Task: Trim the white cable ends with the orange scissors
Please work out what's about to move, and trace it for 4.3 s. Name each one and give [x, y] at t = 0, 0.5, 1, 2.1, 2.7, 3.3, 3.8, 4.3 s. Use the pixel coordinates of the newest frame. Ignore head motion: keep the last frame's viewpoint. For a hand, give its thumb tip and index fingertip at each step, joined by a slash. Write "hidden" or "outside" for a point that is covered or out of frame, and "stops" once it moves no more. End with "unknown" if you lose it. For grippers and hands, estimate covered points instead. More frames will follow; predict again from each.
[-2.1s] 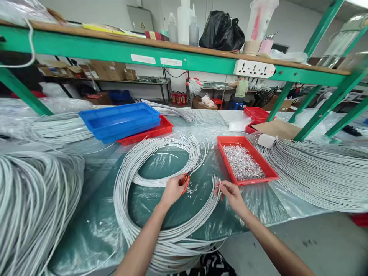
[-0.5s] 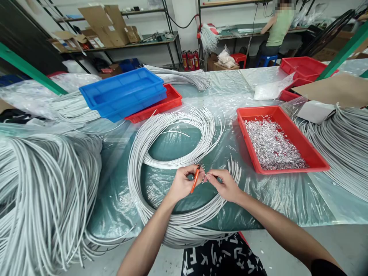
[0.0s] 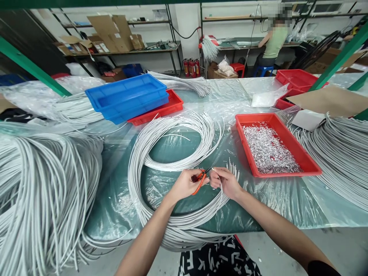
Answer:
left hand: [209, 180]/[201, 184] [209, 182]/[197, 187] stops
right hand: [213, 167]/[218, 178] [215, 169]/[219, 179] [213, 171]/[219, 181] [212, 172]/[213, 179] [211, 173]/[212, 183] [211, 176]/[211, 183] [212, 173]/[212, 182] [212, 174]/[210, 180]

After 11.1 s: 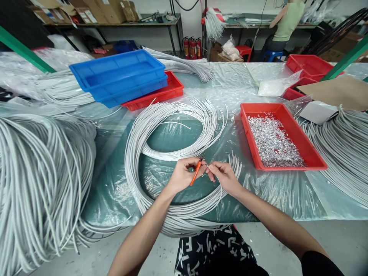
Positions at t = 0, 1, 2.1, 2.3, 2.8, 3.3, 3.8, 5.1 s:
orange scissors: [196, 171] [197, 171] [195, 162] stops
white cable: [220, 184] [219, 181] [221, 182] [224, 184] [247, 252] hidden hidden hidden
left hand: [210, 171]/[207, 169] [208, 169]/[203, 170] [202, 160]/[198, 163] [201, 159]/[196, 164] [200, 160]/[197, 164] stops
right hand: [209, 165]/[206, 174] [208, 165]/[208, 174] [213, 163]/[212, 167] [214, 165]/[216, 169] [267, 228]/[264, 235] [246, 221]/[248, 226] [244, 168]/[239, 161] [245, 173]/[245, 165]

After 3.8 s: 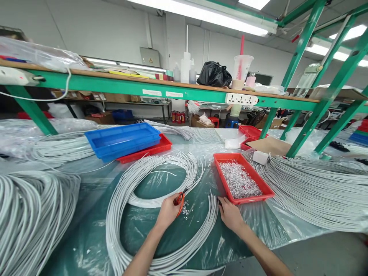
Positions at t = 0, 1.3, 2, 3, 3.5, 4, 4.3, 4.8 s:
orange scissors: [181, 202] [181, 202] [182, 205] [185, 209] [186, 210] stops
white cable: hidden [221, 219] [203, 210] [206, 210] [207, 211] [208, 212] [208, 212] [207, 207]
left hand: [182, 200]/[179, 206] [183, 201]/[180, 206] [190, 203]/[190, 202] [191, 206]/[186, 210] [192, 210]/[184, 215] [192, 211]/[186, 216] stops
right hand: [221, 204]/[218, 199] [222, 208]/[221, 200] [192, 197]/[191, 206] [197, 195]/[195, 204] [197, 196]/[195, 203] [198, 197]/[195, 204] [198, 196]/[195, 204] [197, 198]/[200, 204]

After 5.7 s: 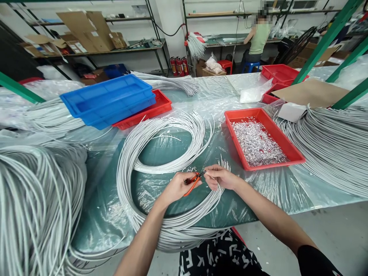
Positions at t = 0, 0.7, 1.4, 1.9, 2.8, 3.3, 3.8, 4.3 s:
orange scissors: [194, 182] [192, 184] [186, 182] [185, 181] [184, 179] [184, 179] [182, 175] [187, 173]
white cable: [220, 189] [214, 180] [211, 181] [211, 183] [210, 181] [209, 183] [211, 177] [215, 183]
left hand: [201, 182]/[191, 188] [204, 182]/[195, 189] [198, 179]/[195, 178] [196, 178]/[195, 176] [196, 175]/[194, 177] [195, 176]/[192, 180] [193, 170]/[190, 177] [188, 171]/[186, 176]
right hand: [206, 172]/[211, 179] [205, 169]/[205, 177] [200, 176]/[201, 181] [198, 174]/[198, 182] [199, 176]/[197, 180] [199, 178]/[196, 181] [201, 171]/[199, 177] [205, 163]/[204, 172]

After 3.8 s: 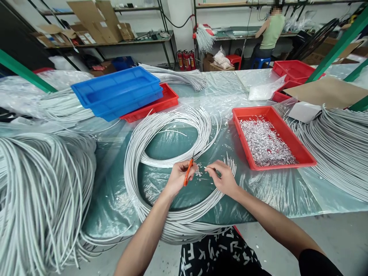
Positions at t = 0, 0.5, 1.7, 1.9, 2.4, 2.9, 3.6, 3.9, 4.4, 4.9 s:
orange scissors: [189, 171] [193, 169] [193, 168] [193, 167] [192, 168] [193, 168] [193, 168] [193, 171] [196, 175] [198, 177]
white cable: [217, 175] [221, 181] hidden hidden hidden hidden hidden hidden hidden hidden
white cable: hidden hidden hidden hidden hidden hidden [233, 185] [223, 179] stops
left hand: [199, 166]/[196, 173] [193, 167]/[192, 172] [195, 167]/[191, 172] [195, 166]/[190, 172] [194, 166]/[188, 172] [194, 166]/[189, 172] [194, 167]/[190, 172] [197, 167]/[192, 173] [204, 172]/[198, 177] [206, 175]/[201, 181]
right hand: [208, 168]/[206, 174] [212, 160]/[211, 169] [243, 238]/[242, 249] [238, 209]/[242, 219] [235, 180]/[238, 170] [236, 179]/[238, 170] [235, 178]/[237, 170] [218, 165]/[219, 165] [211, 160]/[209, 165] [211, 164]/[207, 170]

